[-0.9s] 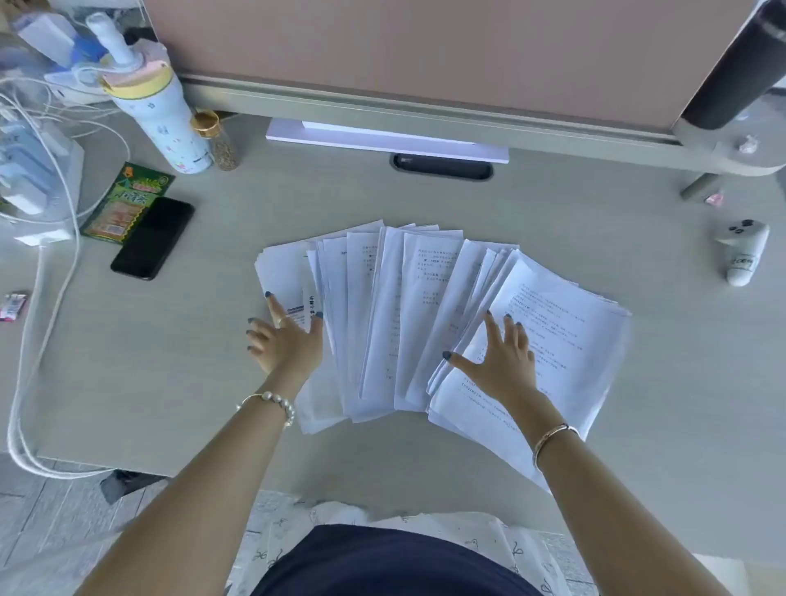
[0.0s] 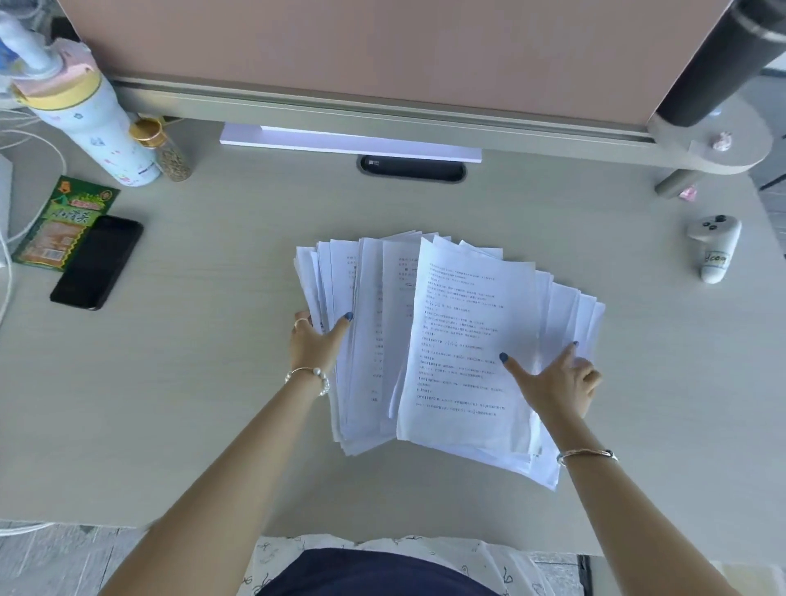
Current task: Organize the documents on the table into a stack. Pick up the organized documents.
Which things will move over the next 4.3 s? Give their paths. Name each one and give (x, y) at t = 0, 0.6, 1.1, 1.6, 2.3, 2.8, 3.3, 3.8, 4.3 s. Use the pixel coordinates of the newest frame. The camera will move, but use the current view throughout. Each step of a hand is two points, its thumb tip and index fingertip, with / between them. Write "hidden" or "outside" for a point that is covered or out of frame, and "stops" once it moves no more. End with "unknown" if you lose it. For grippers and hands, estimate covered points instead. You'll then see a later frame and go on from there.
stack of printed white documents: (448, 350) (456, 355) (455, 362) (500, 225) (480, 326) (502, 375) (504, 390) outside outside
left hand: (349, 313)/(318, 319) (423, 335)/(395, 300) (433, 343)/(407, 335) (454, 265)/(449, 236) (425, 388)/(418, 381) (433, 452)/(426, 434) (445, 457)/(445, 438) outside outside/(731, 572)
right hand: (503, 358)/(574, 350) (460, 359)/(515, 334) (481, 354)/(513, 337) (543, 278)/(581, 247) (482, 387)/(497, 372) (524, 444)/(537, 428) (530, 464)/(536, 454) outside outside

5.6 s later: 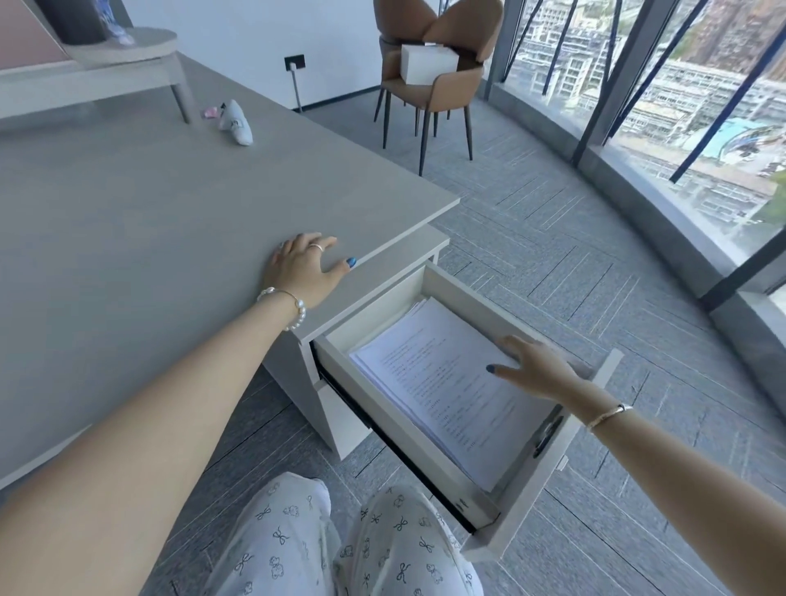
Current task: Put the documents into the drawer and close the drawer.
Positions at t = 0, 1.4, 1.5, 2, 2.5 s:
stack of printed white documents: (448, 387) (387, 335) (387, 335) hidden hidden
light grey cabinet drawer: (457, 399) (409, 347) (401, 337) (376, 312) (373, 306)
left hand: (346, 260)/(331, 237) (349, 258)/(332, 238) (348, 258)/(332, 238) (358, 254)/(339, 227) (356, 254)/(342, 225)
right hand: (488, 366)/(498, 339) (419, 382)/(456, 329) (404, 368)/(443, 321) (364, 324)/(409, 291) (360, 316)/(406, 278)

